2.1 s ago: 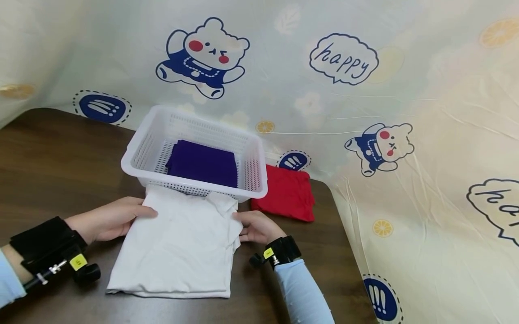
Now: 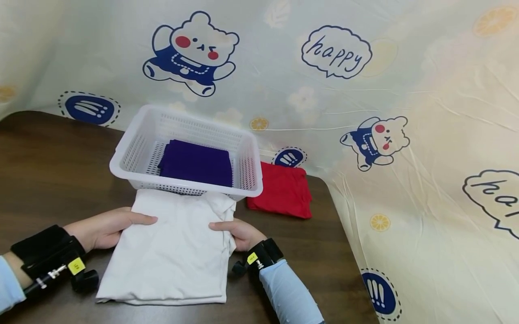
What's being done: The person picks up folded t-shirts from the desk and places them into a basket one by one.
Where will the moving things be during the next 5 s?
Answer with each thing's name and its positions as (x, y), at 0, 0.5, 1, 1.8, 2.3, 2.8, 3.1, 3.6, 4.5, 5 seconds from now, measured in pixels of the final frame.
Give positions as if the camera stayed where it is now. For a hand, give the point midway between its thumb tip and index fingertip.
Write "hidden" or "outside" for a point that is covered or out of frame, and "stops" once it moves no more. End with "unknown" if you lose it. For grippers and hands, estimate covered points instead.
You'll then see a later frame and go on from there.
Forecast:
folded white t-shirt: (173, 247) (170, 247) (169, 246) (170, 241) (170, 237) (169, 234) (168, 232) (173, 223) (188, 193) (194, 172)
left hand: (150, 219) (147, 218) (143, 216) (143, 212) (141, 206) (138, 206) (137, 202) (135, 196) (147, 164) (155, 148)
right hand: (199, 225) (201, 223) (201, 223) (207, 221) (206, 221) (207, 219) (206, 218) (210, 211) (225, 186) (230, 169)

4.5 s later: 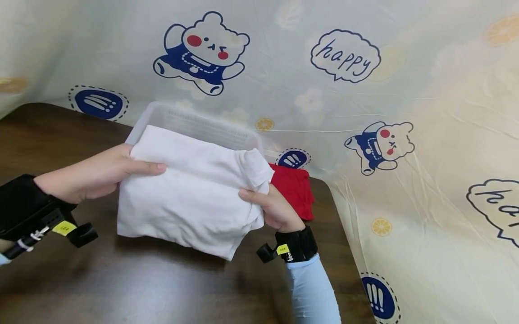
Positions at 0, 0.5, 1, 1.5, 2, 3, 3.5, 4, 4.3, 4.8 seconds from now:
folded white t-shirt: (195, 191) (202, 170) (212, 155) (216, 134) (220, 132) (212, 151) stops
left hand: (156, 161) (164, 145) (178, 131) (181, 110) (186, 109) (178, 137) (178, 139) (177, 135) (175, 132) (171, 129)
right hand: (232, 185) (237, 168) (247, 154) (252, 134) (255, 136) (242, 152) (238, 155) (235, 149) stops

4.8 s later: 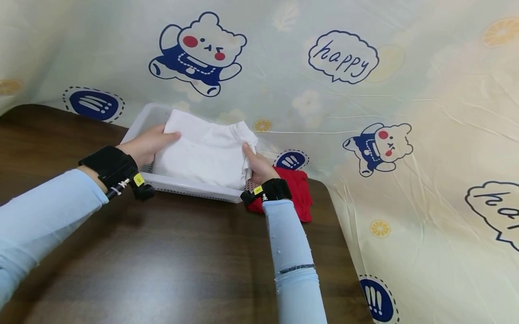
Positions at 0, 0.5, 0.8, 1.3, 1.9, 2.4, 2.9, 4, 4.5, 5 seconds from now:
folded white t-shirt: (206, 150) (205, 153) (205, 154) (204, 155) (198, 160) stops
left hand: (167, 130) (164, 137) (164, 134) (163, 140) (158, 149) (157, 148) unknown
right hand: (233, 147) (233, 148) (235, 146) (240, 142) (227, 156) (229, 154) (219, 159) (210, 180) stops

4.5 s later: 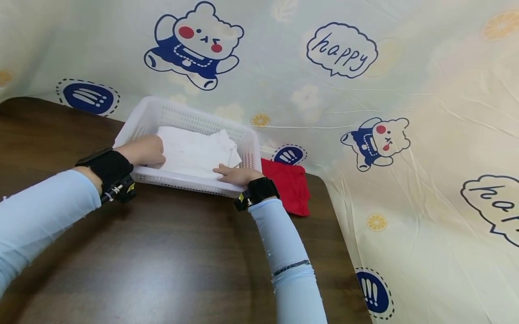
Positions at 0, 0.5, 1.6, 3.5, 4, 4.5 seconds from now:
left hand: (149, 160) (153, 144) (132, 126) stops
right hand: (207, 175) (205, 174) (218, 158) (255, 181) (255, 183) (254, 185)

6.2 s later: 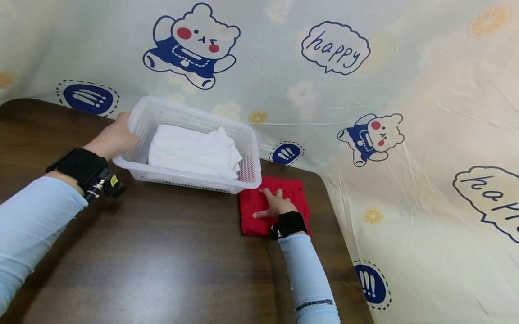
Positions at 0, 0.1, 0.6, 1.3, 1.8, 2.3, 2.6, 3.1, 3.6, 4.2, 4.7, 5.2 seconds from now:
folded red t-shirt: (274, 207) (274, 209) (273, 214) (270, 223) (268, 228) (266, 233) (264, 234) (260, 235) (249, 233) (235, 231) (225, 231) (212, 231)
right hand: (251, 203) (250, 204) (248, 209) (246, 220) (243, 225) (240, 230) (238, 231) (232, 232) (221, 231) (205, 230) (194, 231) (181, 230)

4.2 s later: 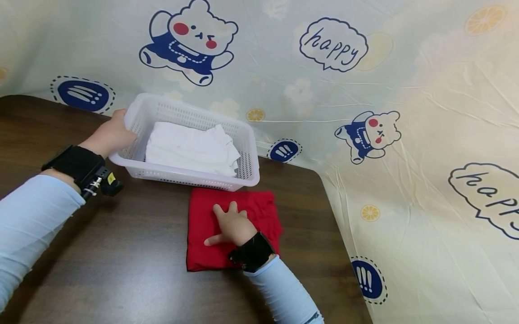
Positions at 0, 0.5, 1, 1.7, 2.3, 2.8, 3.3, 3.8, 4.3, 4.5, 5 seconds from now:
folded red t-shirt: (233, 229) (223, 229) (211, 228) (204, 228) (198, 227) (194, 226) stops
white plastic basket: (187, 144) (187, 144) (187, 143) (190, 143) (197, 145) stops
left hand: (125, 124) (125, 124) (125, 124) (128, 124) (137, 125) (141, 126) (141, 126) (140, 126) (140, 127) (138, 130) (134, 142)
right hand: (203, 228) (192, 229) (179, 228) (171, 227) (163, 228) (158, 226) (159, 227) (160, 227) (166, 224) (169, 224) (204, 212)

